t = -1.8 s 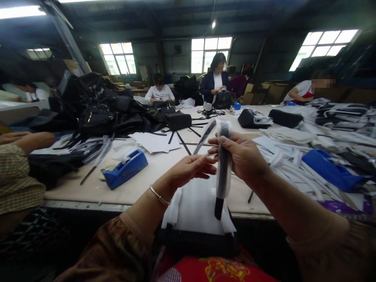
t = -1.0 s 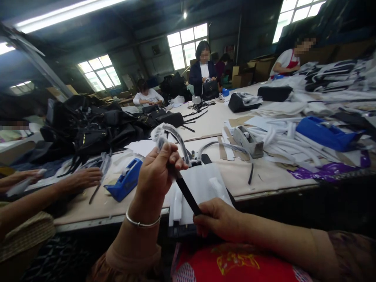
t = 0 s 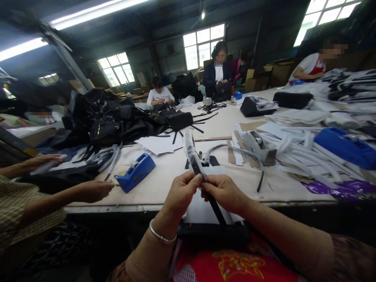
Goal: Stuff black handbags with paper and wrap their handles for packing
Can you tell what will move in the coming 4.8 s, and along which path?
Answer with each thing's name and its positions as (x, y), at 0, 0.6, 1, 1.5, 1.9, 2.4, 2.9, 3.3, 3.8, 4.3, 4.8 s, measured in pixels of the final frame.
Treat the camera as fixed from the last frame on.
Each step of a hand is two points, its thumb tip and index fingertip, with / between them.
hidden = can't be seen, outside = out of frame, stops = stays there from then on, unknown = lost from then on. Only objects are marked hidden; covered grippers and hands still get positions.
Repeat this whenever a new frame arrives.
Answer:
black strap in translucent foam sleeve: (197, 166) (187, 171) (194, 165) (185, 173) (191, 164) (178, 168) (189, 169) (193, 170) (195, 169) (189, 172) (194, 174)
left hand: (201, 174)/(204, 178) (176, 137)/(179, 139) (188, 140)/(190, 144) (174, 131)/(185, 135) (203, 178)/(205, 184) (190, 178)/(191, 179) (195, 183)/(193, 186) (199, 191)/(197, 195) (199, 192)/(200, 197) (194, 190)/(191, 195) (200, 198)/(198, 201)
right hand: (198, 185)/(200, 194) (199, 213)/(200, 222) (189, 174)/(192, 181) (197, 219)/(202, 232) (196, 192)/(198, 201) (198, 189)/(198, 195) (202, 186)/(198, 191) (203, 186)/(199, 192) (195, 187)/(203, 195) (200, 198)/(198, 203) (194, 192)/(201, 198)

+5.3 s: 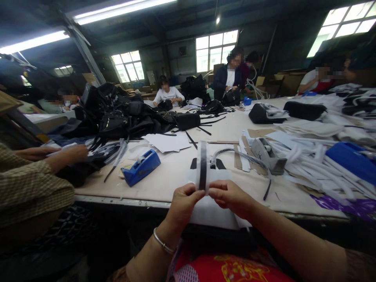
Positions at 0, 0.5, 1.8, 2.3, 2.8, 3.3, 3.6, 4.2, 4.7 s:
black strap in translucent foam sleeve: (203, 171) (204, 172) (204, 176) (200, 172) (201, 173) (199, 170) (200, 170) (192, 186) (198, 198)
left hand: (207, 192)/(205, 195) (207, 187)/(204, 194) (208, 190)/(209, 192) (202, 172)/(198, 181) (203, 181)/(203, 188) (201, 167)/(192, 175) (203, 171)/(197, 179) (192, 195)/(186, 199) (189, 216)/(192, 216)
right hand: (206, 193)/(211, 198) (207, 193)/(207, 199) (211, 178)/(212, 187) (203, 183)/(206, 189) (203, 174)/(209, 182) (198, 176)/(204, 180) (197, 174)/(204, 179) (199, 177)/(208, 181) (202, 186)/(210, 189)

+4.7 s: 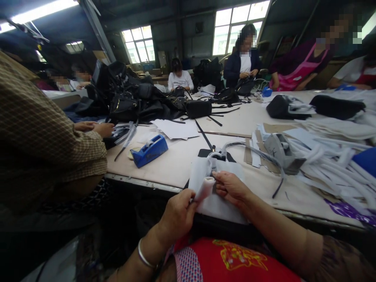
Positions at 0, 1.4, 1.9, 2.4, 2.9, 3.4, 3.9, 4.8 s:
black strap in translucent foam sleeve: (206, 186) (201, 191) (204, 192) (206, 179) (210, 178) (205, 190) stops
brown cardboard strip: hidden hidden hidden hidden hidden (258, 148) (258, 148) (242, 164)
left hand: (195, 202)/(198, 202) (200, 200)/(199, 199) (203, 200)/(209, 199) (209, 198)/(210, 198) (211, 204)/(208, 197) (207, 201)/(204, 197) stops
right hand: (211, 175)/(218, 179) (205, 200)/(201, 202) (208, 203)/(203, 207) (209, 194)/(201, 190) (200, 196)/(198, 191) (244, 158)/(242, 154) (258, 158)/(259, 160) (235, 166)/(244, 165)

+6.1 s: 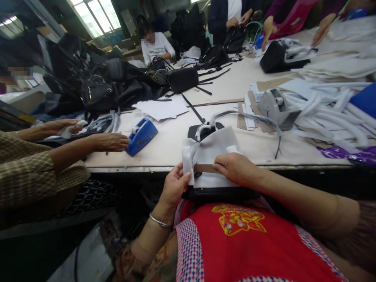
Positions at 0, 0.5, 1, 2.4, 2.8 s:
brown cardboard strip: (206, 168) (199, 170) (187, 188) (194, 187) (192, 184)
left hand: (192, 172)/(187, 162) (194, 175)/(183, 159) (190, 177)/(175, 161) (192, 176)/(187, 181) (191, 177)/(190, 179)
right hand: (213, 167)/(217, 170) (201, 173)/(200, 175) (183, 176)/(185, 173) (184, 171)/(193, 178) (199, 184)/(198, 183)

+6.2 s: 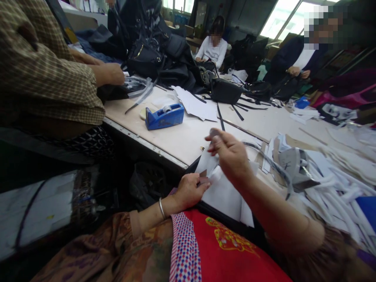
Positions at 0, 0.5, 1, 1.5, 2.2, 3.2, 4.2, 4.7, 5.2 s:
black strap in translucent foam sleeve: (213, 172) (206, 177) (205, 178) (205, 174) (210, 169) (210, 169) hidden hidden (210, 165)

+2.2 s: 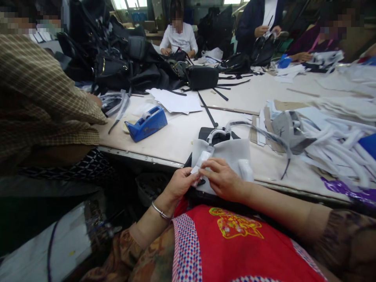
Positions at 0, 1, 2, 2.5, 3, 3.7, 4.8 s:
right hand: (209, 176)/(199, 171) (202, 175)/(204, 183) unknown

